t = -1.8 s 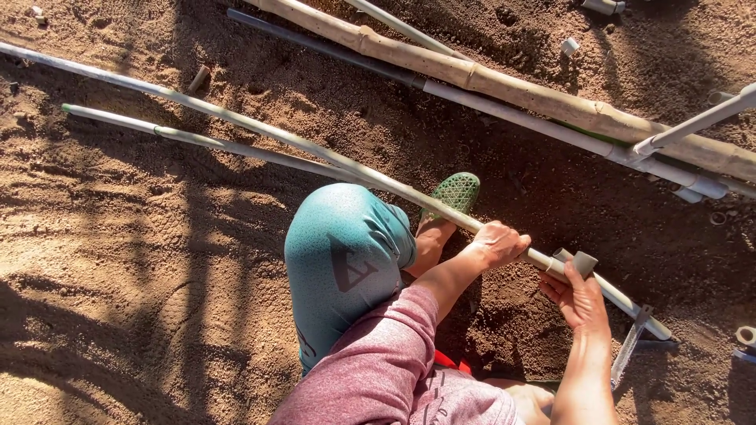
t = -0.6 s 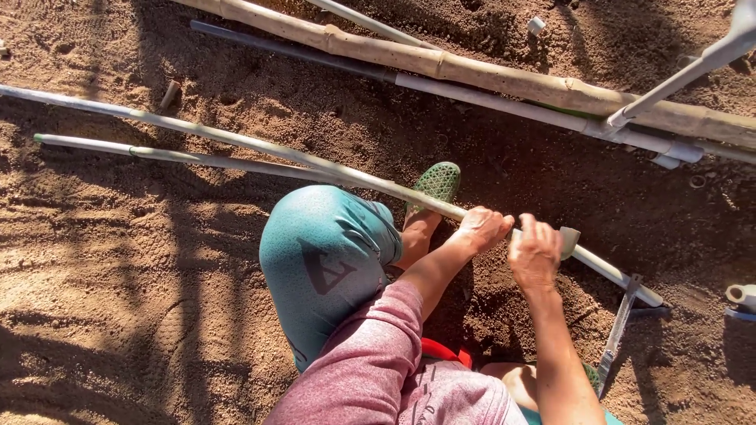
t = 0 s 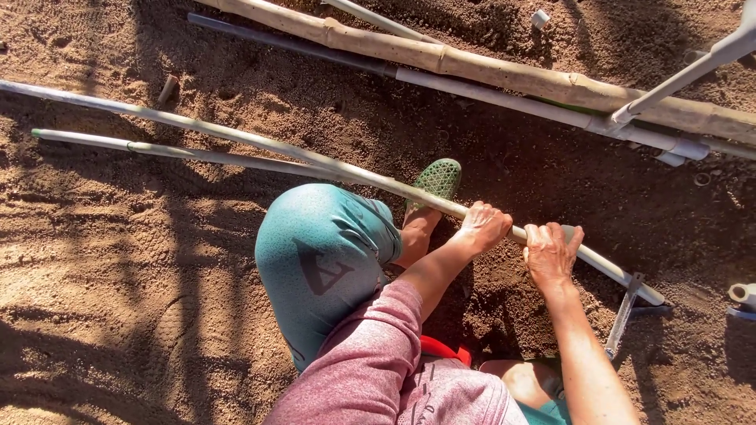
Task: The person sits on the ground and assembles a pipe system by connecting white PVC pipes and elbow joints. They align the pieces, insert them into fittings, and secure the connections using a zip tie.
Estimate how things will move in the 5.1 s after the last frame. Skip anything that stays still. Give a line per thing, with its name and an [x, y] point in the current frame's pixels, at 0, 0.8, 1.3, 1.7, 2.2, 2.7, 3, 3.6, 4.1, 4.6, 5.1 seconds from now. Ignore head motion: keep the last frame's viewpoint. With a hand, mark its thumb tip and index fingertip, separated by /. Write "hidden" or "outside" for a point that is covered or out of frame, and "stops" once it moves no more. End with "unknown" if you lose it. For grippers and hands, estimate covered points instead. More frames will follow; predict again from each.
PVC elbow fitting: [562, 238] [559, 245] [558, 245] [557, 243] [558, 253] [554, 258] [554, 257] [556, 257] [544, 249] [545, 248] [525, 243]
left hand: [504, 223]/[499, 228] [505, 223]/[498, 232] [509, 222]/[496, 232] [508, 223]/[498, 231] [506, 224]/[499, 232] [508, 222]/[498, 231] [509, 223]/[498, 232] [522, 245]/[499, 225] [515, 245]/[502, 228] outside [312, 35]/[310, 39]
right hand: [529, 247]/[529, 238] [565, 227]/[571, 222] [567, 226]/[569, 222] [559, 262]/[576, 223] [541, 262]/[559, 245] [561, 249]/[559, 243] [567, 248]/[568, 243] [565, 239]/[558, 243] [544, 240]/[545, 237] [542, 228]/[540, 232] [513, 209]/[509, 225]

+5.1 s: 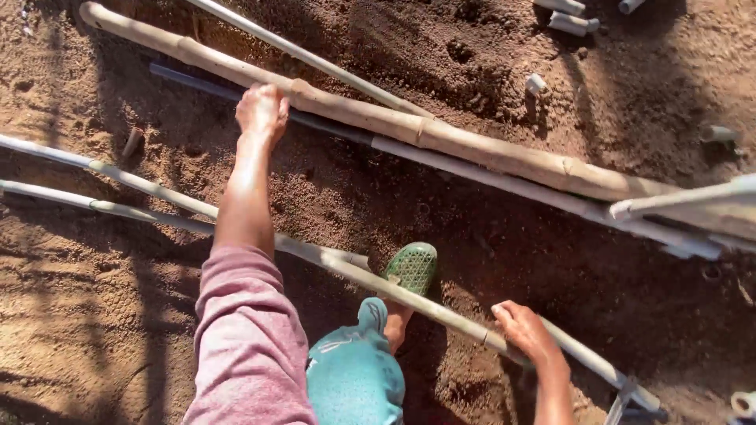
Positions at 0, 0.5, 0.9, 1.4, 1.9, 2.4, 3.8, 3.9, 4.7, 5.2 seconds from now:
long white PVC pipe: [278, 242] [278, 242] [278, 242] [278, 242] [278, 242] [278, 242] [300, 249] [302, 249] [328, 263] [328, 263]
dark tie strip: hidden hidden hidden hidden [287, 43] [412, 186] [497, 325] [492, 326] [501, 302] [503, 300]
left hand: [276, 101]/[275, 104] [271, 67]/[269, 72] [270, 56]/[268, 55] [271, 50]/[268, 60] [277, 53]/[279, 53] [405, 192]/[409, 179] [476, 326]/[483, 302] [472, 333]/[476, 311] [496, 328]/[481, 320] [488, 326]/[478, 327]
right hand: [494, 307]/[491, 321] [492, 281]/[482, 285] [505, 278]/[495, 276] [504, 280]/[494, 277] [505, 283]/[496, 278] [485, 281]/[477, 272] [506, 313]/[504, 309] [495, 323]/[495, 317] [496, 298]/[498, 295] [503, 296]/[504, 294]

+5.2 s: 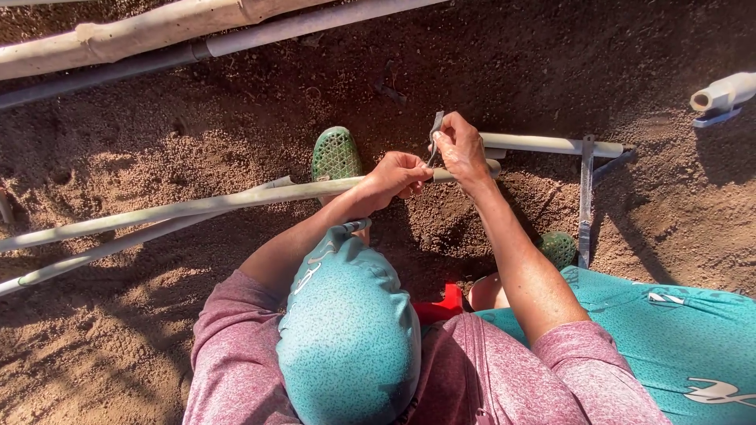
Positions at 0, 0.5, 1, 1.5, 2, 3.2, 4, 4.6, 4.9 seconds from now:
dark tie strip: [435, 139] [429, 144] [408, 140] [409, 141] [406, 143] [433, 162] [432, 164] stops
left hand: [433, 173]/[424, 178] [425, 152]/[424, 160] [408, 143]/[408, 149] [410, 142]/[409, 150] [405, 142]/[406, 150] [431, 165]/[427, 174] [426, 169]/[422, 169] [433, 162]/[430, 165] [432, 168]/[426, 169]
right hand: [433, 136]/[432, 133] [427, 139]/[429, 134] [419, 159]/[412, 154] [419, 164]/[420, 163] [423, 164]/[421, 164] [442, 181]/[442, 181] [441, 191]/[437, 190] [443, 197]/[438, 188] [440, 194]/[439, 195]

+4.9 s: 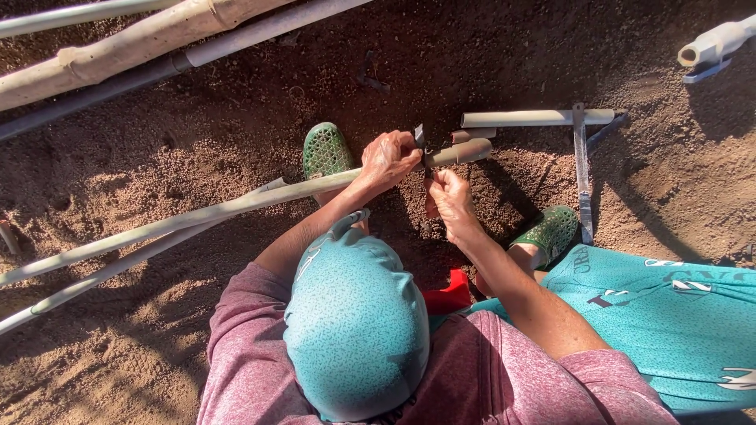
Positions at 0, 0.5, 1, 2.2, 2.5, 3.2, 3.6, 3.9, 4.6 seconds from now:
dark tie strip: [424, 153] [424, 158] [424, 164] [413, 167] [413, 166] stops
left hand: [419, 155]/[413, 156] [416, 155]/[417, 140] [424, 171]/[421, 153] [419, 178]/[414, 158] [416, 174]/[415, 155] [421, 169]/[405, 171] stops

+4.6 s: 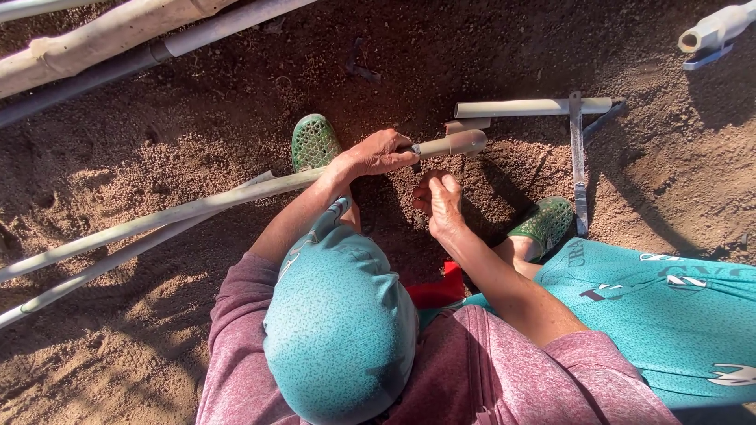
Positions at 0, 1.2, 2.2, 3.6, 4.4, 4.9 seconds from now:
PVC elbow fitting: [469, 142] [469, 142] [469, 140] [473, 138] [474, 138] [467, 113]
left hand: [414, 160]/[402, 163] [422, 157]/[401, 167] [420, 159]/[405, 166] [418, 165]/[405, 153] [395, 173]/[385, 159] [393, 162]/[384, 146]
right hand: [429, 179]/[428, 175] [418, 161]/[417, 162] [420, 169]/[416, 169] [445, 150]/[435, 148] [451, 145]/[443, 139] [449, 137]/[445, 117]

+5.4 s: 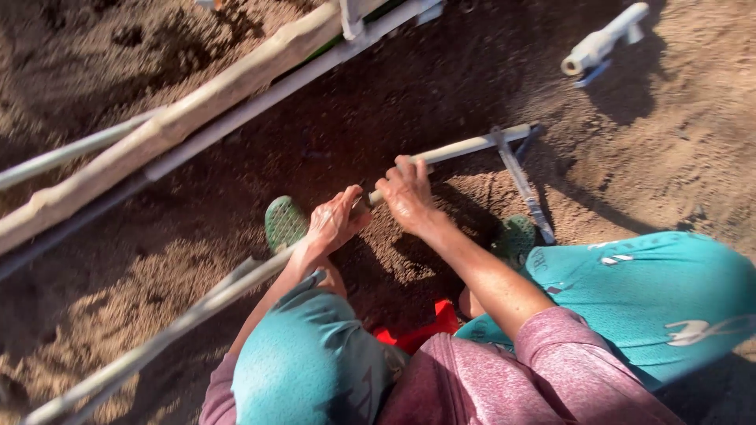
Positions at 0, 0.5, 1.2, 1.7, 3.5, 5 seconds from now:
long white PVC pipe: [213, 305] [267, 274] [277, 267] [276, 268] [239, 306] outside
PVC elbow fitting: [408, 177] [409, 177] [411, 177] [408, 181] [432, 97] [397, 127]
dark tie strip: [364, 202] [364, 205] [363, 210] [360, 209] [345, 209] [326, 184]
left hand: [366, 219]/[361, 194] [368, 207]/[363, 205] [363, 222]/[361, 204] [367, 217]/[360, 209] [377, 219]/[340, 220] [346, 195]/[311, 196]
right hand: [387, 192]/[386, 193] [382, 199]/[385, 200] [390, 203]/[387, 186] [394, 188]/[399, 164] [421, 116]/[433, 95] [426, 126]/[379, 91]

